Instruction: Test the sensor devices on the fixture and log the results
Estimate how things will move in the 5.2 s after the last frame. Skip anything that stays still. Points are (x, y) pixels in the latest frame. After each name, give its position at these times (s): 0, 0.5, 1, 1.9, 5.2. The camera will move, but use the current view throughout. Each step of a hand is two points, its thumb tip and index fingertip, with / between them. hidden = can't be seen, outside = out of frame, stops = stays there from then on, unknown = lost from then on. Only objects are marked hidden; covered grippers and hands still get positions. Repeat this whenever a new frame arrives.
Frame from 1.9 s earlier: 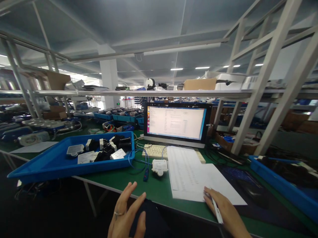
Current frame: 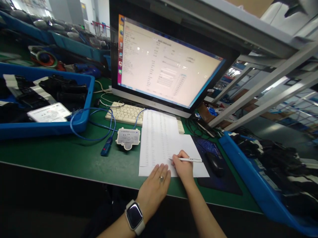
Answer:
white pen: (187, 160) (188, 160) (189, 160) (195, 161) hidden
left hand: (164, 184)/(171, 172) (166, 182)/(170, 171) (167, 182)/(170, 171) (164, 183)/(170, 171) (99, 159)/(104, 143)
right hand: (174, 156)/(178, 162) (176, 156)/(179, 163) (176, 156)/(179, 163) (180, 154)/(184, 162) unknown

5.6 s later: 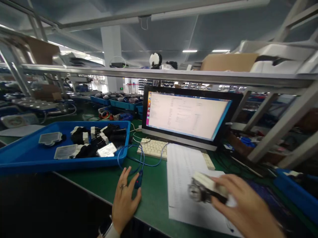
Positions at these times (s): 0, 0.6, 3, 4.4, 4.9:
white-topped black sensor device: (207, 188) (159, 186) (157, 177) stops
right hand: (200, 186)/(198, 180) (157, 192)/(155, 178) (159, 182)/(162, 168) (158, 178)/(159, 167) (158, 178)/(159, 167)

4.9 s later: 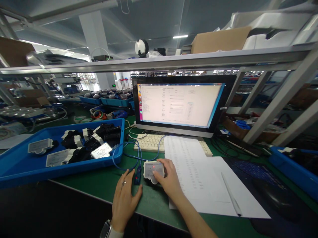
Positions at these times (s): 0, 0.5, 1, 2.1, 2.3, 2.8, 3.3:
blue test probe with cable: (138, 176) (138, 176) (138, 176) (138, 175) (133, 171) (147, 162) (148, 165)
left hand: (139, 185)/(134, 171) (138, 184)/(134, 171) (139, 184)/(135, 171) (140, 178)/(138, 173) (137, 171)/(136, 169) (147, 167)/(146, 161) (148, 168)/(147, 162)
right hand: (156, 172)/(157, 161) (157, 172)/(157, 161) (157, 172)/(157, 161) (161, 166)/(157, 161) (162, 165)/(157, 160) (163, 165)/(157, 160) (183, 168)/(178, 159)

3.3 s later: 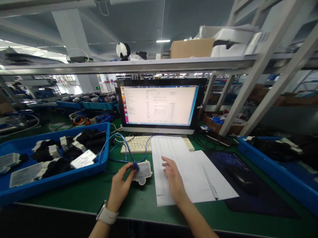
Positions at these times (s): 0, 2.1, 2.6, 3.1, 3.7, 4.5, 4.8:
white pen: (210, 182) (210, 182) (210, 182) (210, 182) (209, 183) (212, 169) (196, 180)
blue test probe with cable: (135, 167) (132, 173) (132, 173) (133, 174) (124, 170) (128, 173) (128, 173)
left hand: (134, 171)/(133, 165) (134, 173)/(135, 167) (134, 174)/(135, 166) (134, 175)/(135, 168) (127, 169)/(124, 166) (189, 228)/(182, 198) (176, 214)/(182, 197)

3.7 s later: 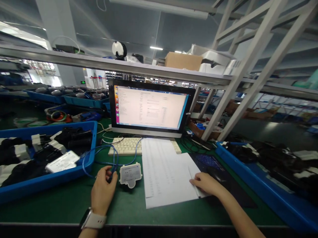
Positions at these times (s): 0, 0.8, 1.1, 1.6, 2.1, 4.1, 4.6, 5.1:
white pen: (194, 182) (198, 169) (184, 180) (181, 181) (181, 182) hidden hidden hidden
left hand: (116, 171)/(112, 168) (176, 227)/(171, 199) (164, 214)/(170, 197) (163, 212)/(170, 196) (163, 212)/(170, 197) (167, 202)/(169, 196) (166, 202)/(169, 197) (165, 205)/(170, 197)
right hand: (191, 180)/(197, 186) (188, 171)/(185, 171) (172, 181)/(175, 185) (173, 182)/(177, 189) (173, 182)/(178, 189) unknown

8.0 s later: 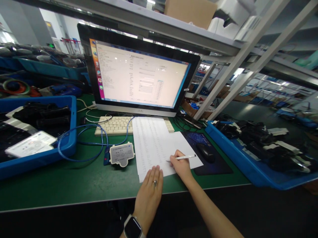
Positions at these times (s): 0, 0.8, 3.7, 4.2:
white pen: (183, 157) (183, 157) (176, 153) (176, 153)
white-topped black sensor device: hidden hidden (263, 145) (257, 148)
right hand: (172, 157)/(175, 163) (173, 157)/(177, 162) (269, 148)/(271, 140) (255, 151)/(260, 149)

